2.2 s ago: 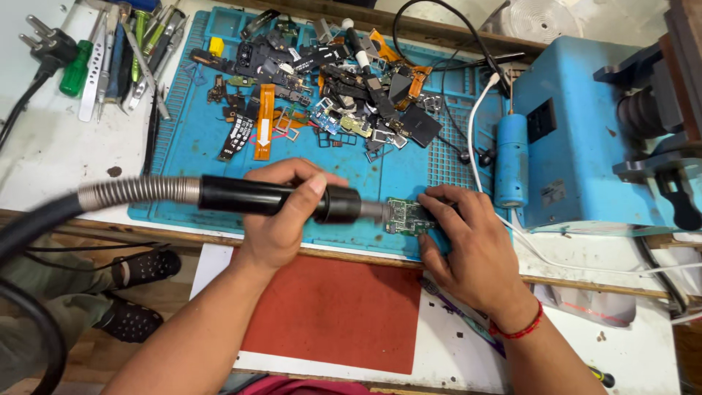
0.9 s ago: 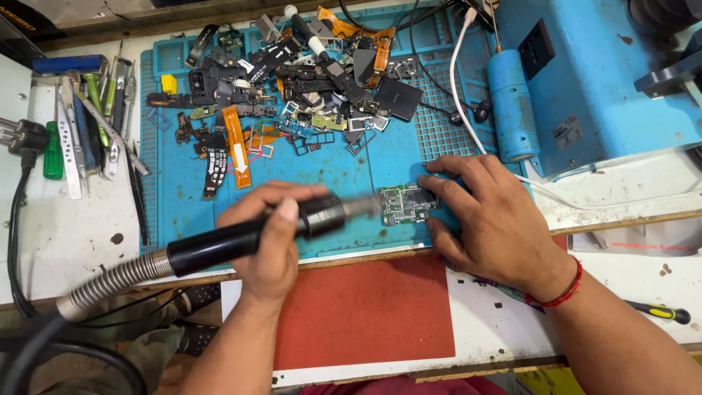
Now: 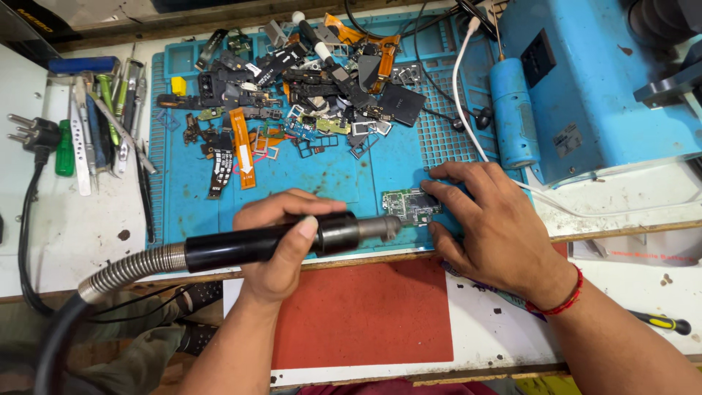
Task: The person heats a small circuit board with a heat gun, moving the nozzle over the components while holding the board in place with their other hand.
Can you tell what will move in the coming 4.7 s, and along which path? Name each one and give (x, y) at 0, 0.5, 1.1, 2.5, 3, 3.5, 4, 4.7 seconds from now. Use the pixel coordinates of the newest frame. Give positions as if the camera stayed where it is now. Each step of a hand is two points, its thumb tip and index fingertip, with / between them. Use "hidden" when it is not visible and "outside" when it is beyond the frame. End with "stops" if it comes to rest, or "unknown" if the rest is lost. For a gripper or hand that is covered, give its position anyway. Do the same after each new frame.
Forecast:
left hand: (304, 218)/(321, 208) (300, 210)/(315, 198) (303, 215)/(320, 202) (300, 207)/(314, 200) (303, 210)/(314, 199) (309, 213)/(319, 199) (303, 205)/(310, 189) (309, 206)/(314, 193)
right hand: (435, 227)/(427, 184) (430, 220)/(434, 177) (436, 212)/(430, 179) stops

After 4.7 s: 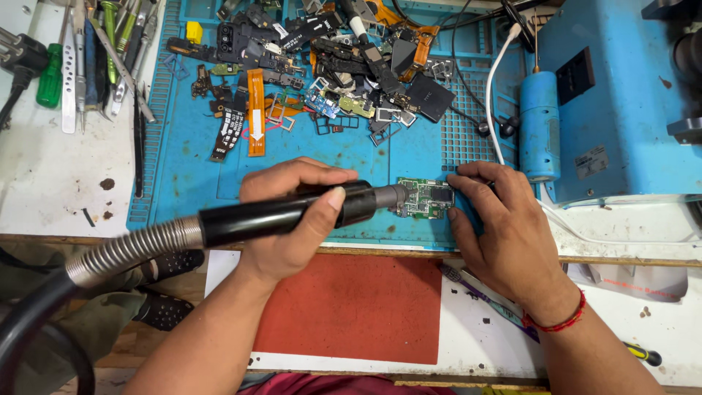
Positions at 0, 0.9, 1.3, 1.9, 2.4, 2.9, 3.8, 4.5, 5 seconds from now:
black heat gun wand with hose: (279, 215) (271, 205) (282, 226) (275, 214) (273, 216) (277, 234) (272, 221) (277, 217) (288, 222)
left hand: (334, 190)/(339, 176) (333, 196)/(343, 170) (341, 211)/(349, 191) (331, 201)/(342, 184) (328, 202)/(336, 184) (333, 218)/(341, 201) (321, 204)/(334, 191) (335, 208)/(340, 188) (350, 223)/(354, 191)

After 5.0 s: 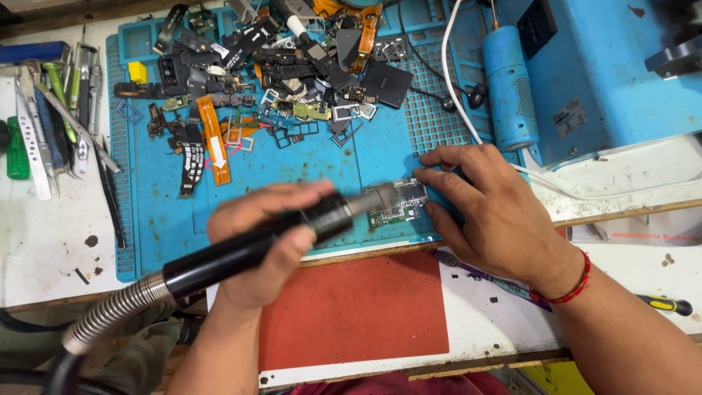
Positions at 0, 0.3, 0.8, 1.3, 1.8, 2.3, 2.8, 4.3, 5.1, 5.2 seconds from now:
black heat gun wand with hose: (250, 248) (256, 255) (255, 262) (277, 243) (267, 247) (257, 258) (256, 269) (231, 288) (235, 274) (246, 278)
left hand: (314, 237)/(317, 199) (311, 234)/(319, 204) (312, 244)/(321, 213) (323, 223)/(335, 202) (316, 224)/(327, 203) (305, 228)/(308, 205) (309, 248)/(312, 222) (276, 250)/(278, 228) (286, 241)/(289, 218) (293, 250)/(295, 224)
right hand: (430, 208)/(419, 174) (427, 211)/(421, 176) (432, 219)/(424, 182) (433, 226)/(428, 194) (434, 231)/(429, 198) (427, 225)/(422, 194) (422, 225)/(416, 192) (422, 224)/(417, 191) (408, 233)/(405, 183) (408, 234)/(405, 184)

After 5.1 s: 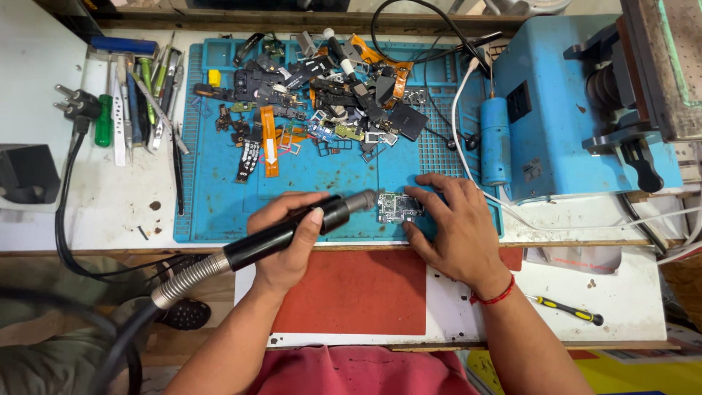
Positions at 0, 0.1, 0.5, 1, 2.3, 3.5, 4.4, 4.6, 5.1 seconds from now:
left hand: (321, 216)/(324, 201) (326, 223)/(328, 205) (321, 216)/(325, 201) (328, 221)/(330, 202) (324, 221)/(330, 214) (327, 218)/(336, 207) (329, 222)/(335, 208) (330, 224)/(334, 210) (323, 215)/(327, 202)

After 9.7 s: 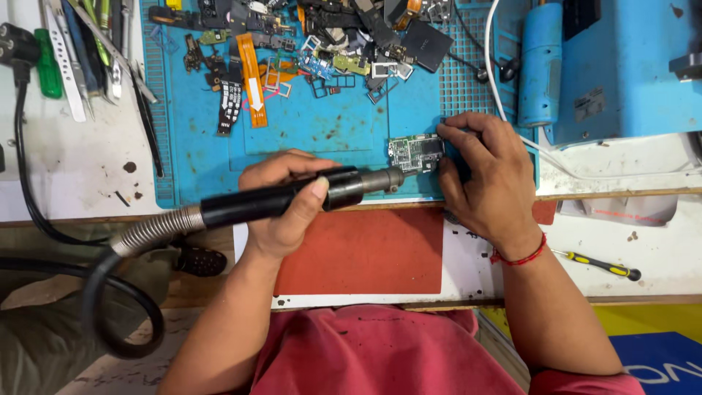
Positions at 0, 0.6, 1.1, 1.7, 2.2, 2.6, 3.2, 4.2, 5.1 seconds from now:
black heat gun wand with hose: (274, 200) (286, 186) (293, 185) (302, 190) (299, 189) (300, 190) (299, 182) (270, 173) (278, 176)
left hand: (318, 178)/(323, 160) (334, 167)/(330, 143) (337, 167)/(333, 142) (354, 176)/(345, 149) (355, 179)/(348, 153) (346, 167)/(340, 144) (349, 170)/(345, 144) (321, 160)/(326, 141) (326, 160)/(326, 137)
right hand: (447, 160)/(442, 129) (442, 160)/(439, 129) (440, 163)/(439, 131) (441, 165)/(439, 133) (442, 165)/(438, 132) (441, 164)/(440, 132) (442, 166)/(439, 132) (443, 164)/(440, 133) (430, 172)/(437, 131)

